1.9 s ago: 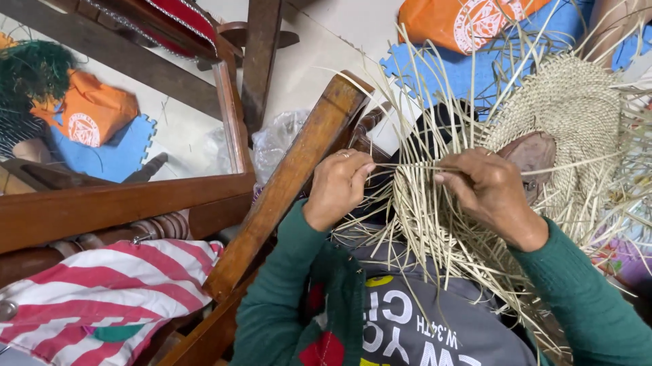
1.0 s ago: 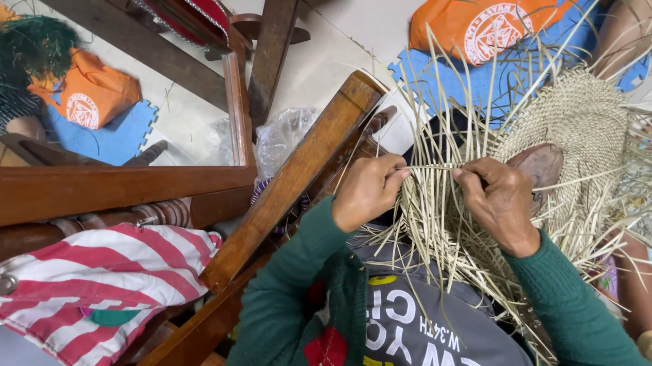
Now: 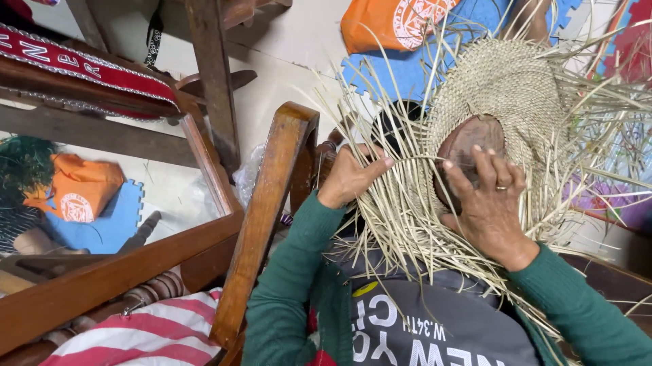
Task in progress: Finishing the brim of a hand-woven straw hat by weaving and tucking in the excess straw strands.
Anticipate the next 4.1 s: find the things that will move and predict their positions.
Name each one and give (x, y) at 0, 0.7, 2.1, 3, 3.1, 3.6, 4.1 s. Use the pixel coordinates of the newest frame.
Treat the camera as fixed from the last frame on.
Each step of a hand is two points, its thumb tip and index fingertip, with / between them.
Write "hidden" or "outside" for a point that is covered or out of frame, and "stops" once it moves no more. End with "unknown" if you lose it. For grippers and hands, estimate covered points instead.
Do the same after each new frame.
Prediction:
left hand: (389, 162)/(383, 163) (391, 165)/(382, 163) (410, 158)/(394, 155) (402, 164)/(406, 151) (407, 159)/(408, 157) (400, 172)/(409, 163) (410, 155)/(412, 150)
right hand: (445, 213)/(446, 162) (414, 175)/(406, 164) (408, 157)/(411, 150) (424, 149)/(418, 137) (428, 148)/(420, 138) (425, 149)/(421, 149) (424, 159)/(421, 159)

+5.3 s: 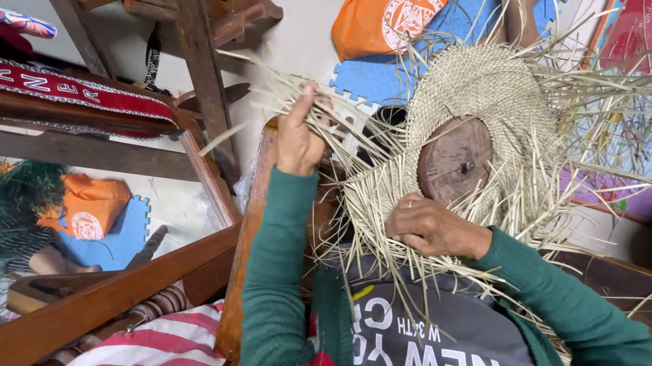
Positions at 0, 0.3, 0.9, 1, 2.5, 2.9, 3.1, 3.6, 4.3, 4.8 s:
left hand: (309, 92)/(311, 91) (383, 186)/(336, 130) (356, 163)/(332, 154) (344, 167)/(316, 164) (466, 245)/(461, 243) (437, 237)/(442, 224) (422, 226)/(421, 241) (350, 199)/(363, 199) (364, 165)/(367, 166) (344, 177)/(350, 178)
right hand: (396, 231)/(386, 237) (395, 209)/(392, 202) (430, 142)/(429, 127) (435, 143)/(437, 125) (487, 238)/(481, 232) (470, 234)/(458, 220) (456, 221)/(447, 224) (461, 197)/(458, 194) (397, 181)/(386, 158) (375, 168)/(363, 166)

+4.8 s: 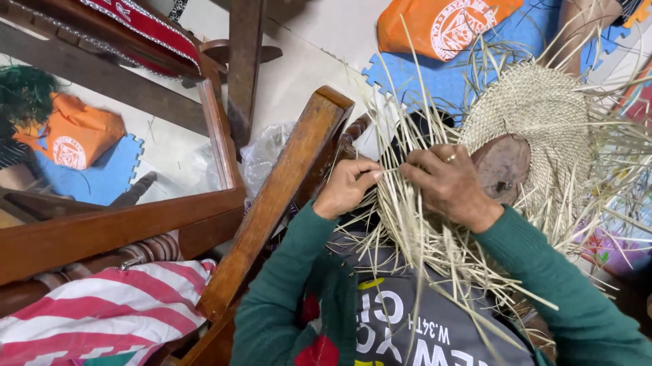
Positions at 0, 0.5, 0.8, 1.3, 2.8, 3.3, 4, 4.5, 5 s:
single straw strand: hidden hidden hidden hidden hidden (629, 298) (384, 156) (383, 168) (399, 160)
left hand: (379, 174)/(385, 176) (381, 176)/(388, 176) (384, 175)/(388, 173) (388, 173)/(395, 175) (388, 165)/(385, 170) (478, 262)/(489, 155) (317, 226)/(320, 220) (320, 219)/(321, 225) (310, 215)/(310, 218)
right hand: (415, 172)/(403, 167) (387, 191)/(391, 186) (376, 185)/(385, 170) (397, 180)/(400, 171) unknown

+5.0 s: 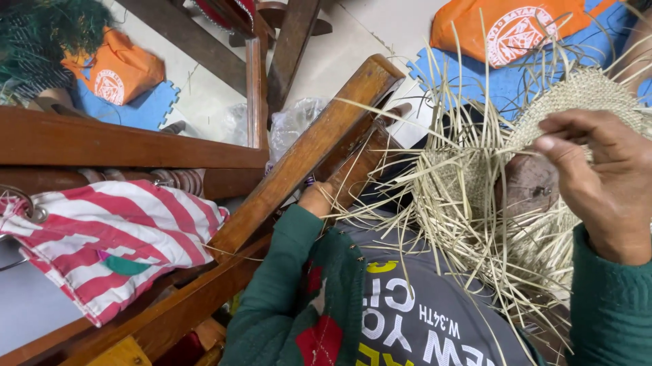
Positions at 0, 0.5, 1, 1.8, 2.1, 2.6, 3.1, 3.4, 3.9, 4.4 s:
single straw strand: (448, 140) (427, 141) (417, 149) hidden hidden hidden hidden hidden hidden hidden
left hand: (332, 192)/(330, 196) (403, 146)/(408, 146) (425, 160)/(432, 162) (427, 161)/(434, 160) (434, 153)/(434, 166) (433, 155)/(439, 159) (439, 155)/(433, 164) (438, 163)/(439, 156) (442, 159)/(445, 164) (439, 159)/(449, 156)
right hand: (550, 143)/(556, 117) (475, 165)/(495, 148) (435, 151)/(436, 144) (444, 153)/(442, 153) (439, 163)/(441, 162) (440, 167)/(445, 165) (446, 171)/(445, 164) (475, 148)/(452, 152) (454, 162)/(456, 161) (457, 173)/(450, 161)

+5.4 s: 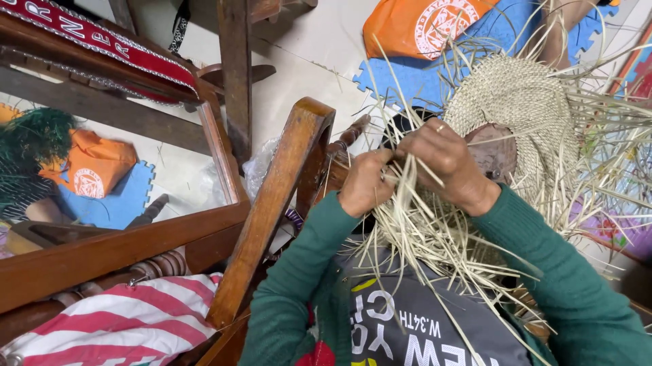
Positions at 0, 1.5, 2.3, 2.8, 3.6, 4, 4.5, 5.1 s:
woven straw hat: (485, 165) (484, 168) (485, 168) (483, 168) (483, 169) (484, 170) (482, 175) (496, 178)
left hand: (397, 171)/(400, 167) (400, 168)/(403, 163) (396, 172)/(403, 164) (407, 161)/(405, 159) (411, 167)/(407, 160) (405, 164)/(404, 161) (406, 163)/(403, 163) (380, 123)/(387, 131)
right hand: (404, 150)/(402, 152) (416, 173)/(412, 169) (415, 161)/(418, 158) (415, 166)/(415, 170) (416, 167)/(416, 145) (424, 161)/(413, 164) (419, 151)/(420, 152) (392, 261)/(379, 224)

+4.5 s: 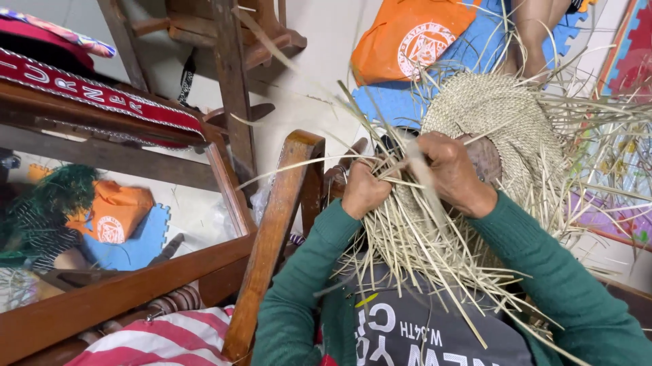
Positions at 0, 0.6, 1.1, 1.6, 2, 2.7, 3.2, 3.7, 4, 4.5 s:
woven straw hat: (469, 177) (483, 178) (471, 179) (468, 180) (462, 177) stops
left hand: (396, 173)/(394, 173) (368, 138)/(376, 145) (393, 173)/(390, 172) (339, 151)/(350, 161) (331, 210)/(329, 207) (329, 204)/(322, 204) (355, 193)/(355, 197) (352, 200)/(354, 202) (351, 168)/(344, 163) (343, 188)/(347, 189)
right hand: (405, 160)/(405, 161) (390, 268)/(376, 234) (384, 264)/(374, 243) (384, 260)/(375, 240) (382, 255)/(373, 239) (382, 256)/(377, 243) (381, 254)/(377, 241) stops

